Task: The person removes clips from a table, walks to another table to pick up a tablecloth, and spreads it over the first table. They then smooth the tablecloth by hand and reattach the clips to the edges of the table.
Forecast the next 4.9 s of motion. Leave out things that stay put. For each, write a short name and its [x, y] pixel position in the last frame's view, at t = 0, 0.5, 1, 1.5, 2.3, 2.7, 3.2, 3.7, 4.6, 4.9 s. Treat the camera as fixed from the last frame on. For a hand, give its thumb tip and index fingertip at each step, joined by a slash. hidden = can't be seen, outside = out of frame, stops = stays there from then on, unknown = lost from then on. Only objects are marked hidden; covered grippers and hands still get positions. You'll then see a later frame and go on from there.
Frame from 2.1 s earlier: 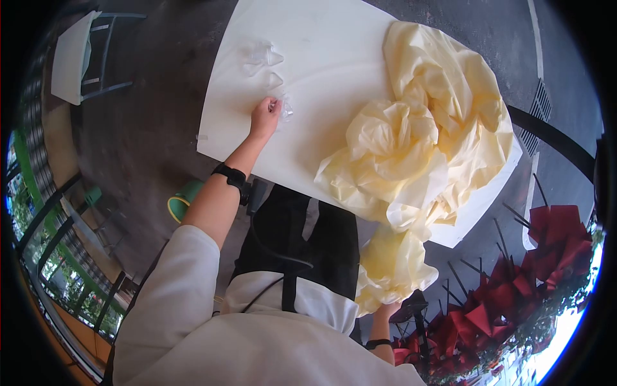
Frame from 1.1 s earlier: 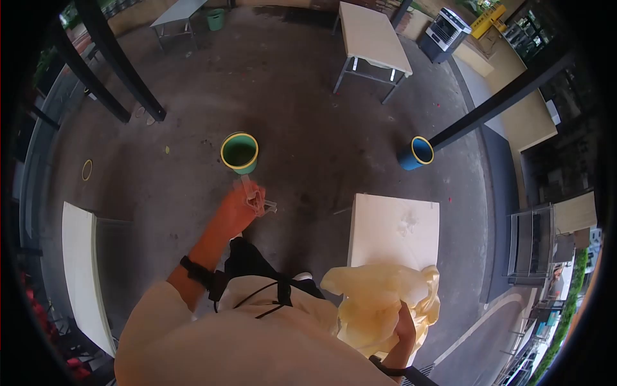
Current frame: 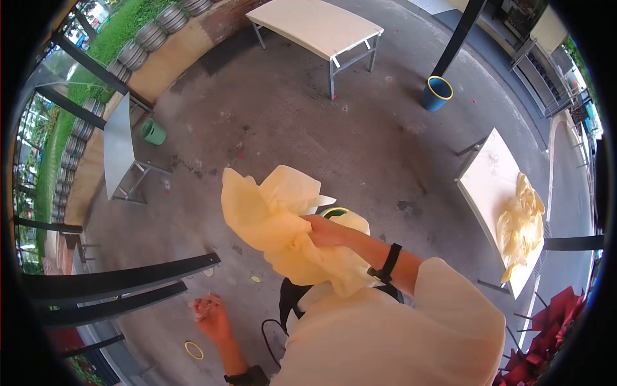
pale yellow tablecloth: [287, 224] [166, 172] [130, 139] [117, 126] [132, 130] [132, 132] [132, 137] [134, 165] [118, 181] [109, 171]
bunch of clear plastic clips: [203, 309] [131, 224] [101, 191] [106, 189] [126, 181] [126, 180] [124, 189] [138, 227] [120, 186] [103, 195]
left hand: [196, 305]/[194, 304] [126, 225]/[124, 220] [98, 191]/[98, 189] [105, 189]/[106, 187] [124, 181]/[126, 181] [124, 180]/[126, 180] [122, 189]/[125, 189] [136, 229]/[138, 229] [119, 186]/[120, 188] [102, 193]/[104, 193]
right hand: [294, 237]/[284, 227] [167, 185]/[167, 177] [129, 144]/[131, 141] [116, 125]/[118, 124] [129, 130]/[132, 130] [129, 135]/[132, 136] [130, 141]/[133, 142] [132, 168]/[136, 169] [116, 171]/[118, 170] [112, 151]/[115, 153]

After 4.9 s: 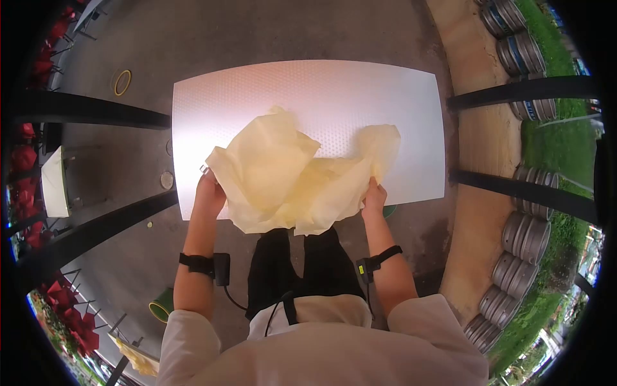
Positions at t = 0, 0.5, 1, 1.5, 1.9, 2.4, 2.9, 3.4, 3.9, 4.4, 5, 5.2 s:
pale yellow tablecloth: [294, 179] [292, 171] [295, 268] [344, 264] [392, 231] [434, 248] [286, 243] [250, 284] [234, 361] [279, 181] [296, 127] [295, 126]
bunch of clear plastic clips: [205, 171] [106, 198] [171, 312] [202, 287] [238, 257] [319, 199] [37, 258] [150, 351] [90, 329] [124, 128] [190, 90] [188, 91]
left hand: [216, 163]/[226, 157] [106, 183]/[112, 169] [167, 307]/[173, 299] [212, 286]/[225, 274] [241, 259]/[245, 245] [323, 200]/[336, 176] [30, 260]/[29, 243] [146, 355]/[146, 351] [86, 333]/[86, 329] [123, 127]/[123, 121] [190, 87]/[188, 85] [188, 87]/[187, 85]
right hand: [372, 177]/[366, 176] [444, 190]/[434, 183] [325, 241]/[332, 204] [504, 191]/[497, 164] [583, 177]/[582, 141] unknown

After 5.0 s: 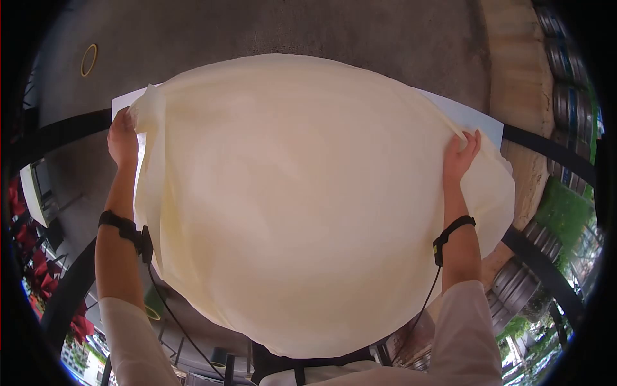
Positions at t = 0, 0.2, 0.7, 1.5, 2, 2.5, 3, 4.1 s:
pale yellow tablecloth: [308, 198] [306, 195] [282, 203] [232, 220] [200, 212] [186, 192] [202, 203] [232, 201]
bunch of clear plastic clips: [132, 118] [132, 116] [94, 169] [259, 244] [248, 243] [216, 231] stops
left hand: [129, 115]/[128, 108] [128, 112]/[129, 104] [84, 161]/[91, 152] [198, 249]/[202, 231] [108, 198]/[103, 188] [97, 118]/[99, 114] [126, 213]/[138, 215] [130, 257]/[133, 257]
right hand: [457, 137]/[466, 133] [457, 131]/[466, 124] [393, 196]/[409, 170] [267, 236]/[273, 222] [262, 239]/[270, 221] [245, 243]/[253, 220] [226, 249]/[221, 224] [212, 257]/[194, 231]

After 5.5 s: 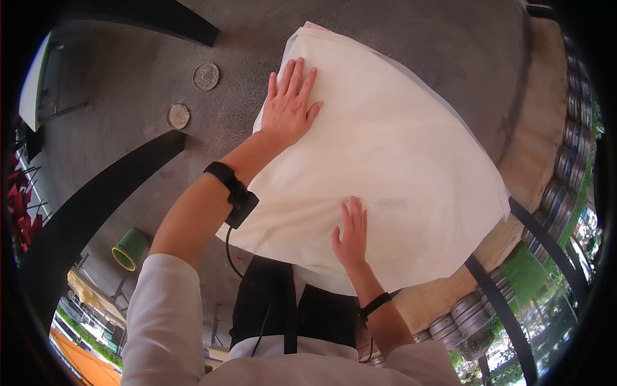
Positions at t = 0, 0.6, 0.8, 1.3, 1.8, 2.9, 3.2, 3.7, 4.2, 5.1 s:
pale yellow tablecloth: [371, 169] [371, 169] [371, 169] [371, 169] [359, 185] [370, 172] stops
left hand: [313, 99]/[310, 67] [335, 91]/[342, 60] [330, 89]/[339, 62] [229, 185]/[216, 170] [228, 228]/[224, 221] [476, 221]/[488, 216] [483, 207]/[494, 203] [496, 198]/[505, 195] [504, 195]/[510, 191] [497, 207]/[504, 204]
right hand: [340, 228]/[344, 205] [362, 242]/[374, 221] [369, 252]/[387, 237] [388, 257]/[401, 247] [385, 257]/[397, 246] [455, 259]/[461, 260] [461, 253]/[466, 254] [461, 261]/[465, 262] [457, 263]/[460, 265] [448, 269]/[450, 272]

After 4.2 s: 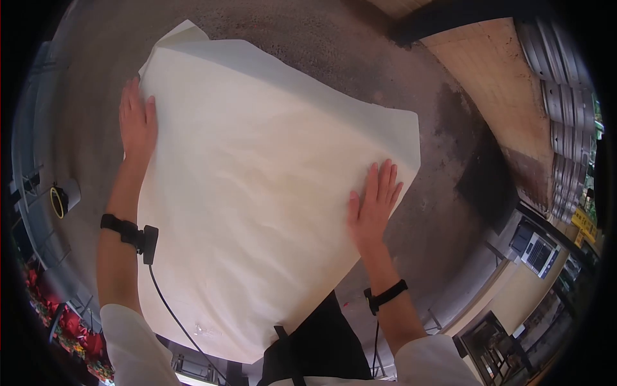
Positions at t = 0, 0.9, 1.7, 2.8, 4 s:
left hand: [149, 97]/[139, 77] [164, 134]/[150, 108] [168, 303]/[152, 297] [149, 318]/[141, 317] [156, 236]/[139, 227]
right hand: [355, 191]/[377, 164] [357, 221]/[383, 198] [255, 290]/[248, 269] [224, 302]/[209, 291] [179, 252]/[162, 231]

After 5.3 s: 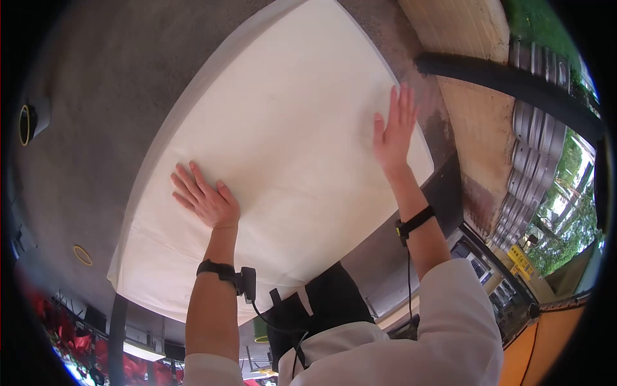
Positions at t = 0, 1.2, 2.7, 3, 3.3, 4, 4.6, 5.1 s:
pale yellow tablecloth: [280, 159] [280, 159] [280, 159] [218, 216] [223, 201] [219, 207] stops
left hand: [217, 178]/[190, 162] [215, 183]/[189, 166] [184, 330]/[177, 321] [173, 317]/[169, 310] [174, 309]/[171, 302] [159, 302]/[165, 295] [129, 278]/[125, 272] [128, 270]/[124, 265]
right hand: [377, 115]/[395, 89] [431, 173]/[442, 162] [240, 329]/[242, 319] [240, 311]/[243, 306] [245, 297]/[248, 293] [248, 304]/[254, 300] [224, 317]/[236, 316] [216, 317]/[232, 321]

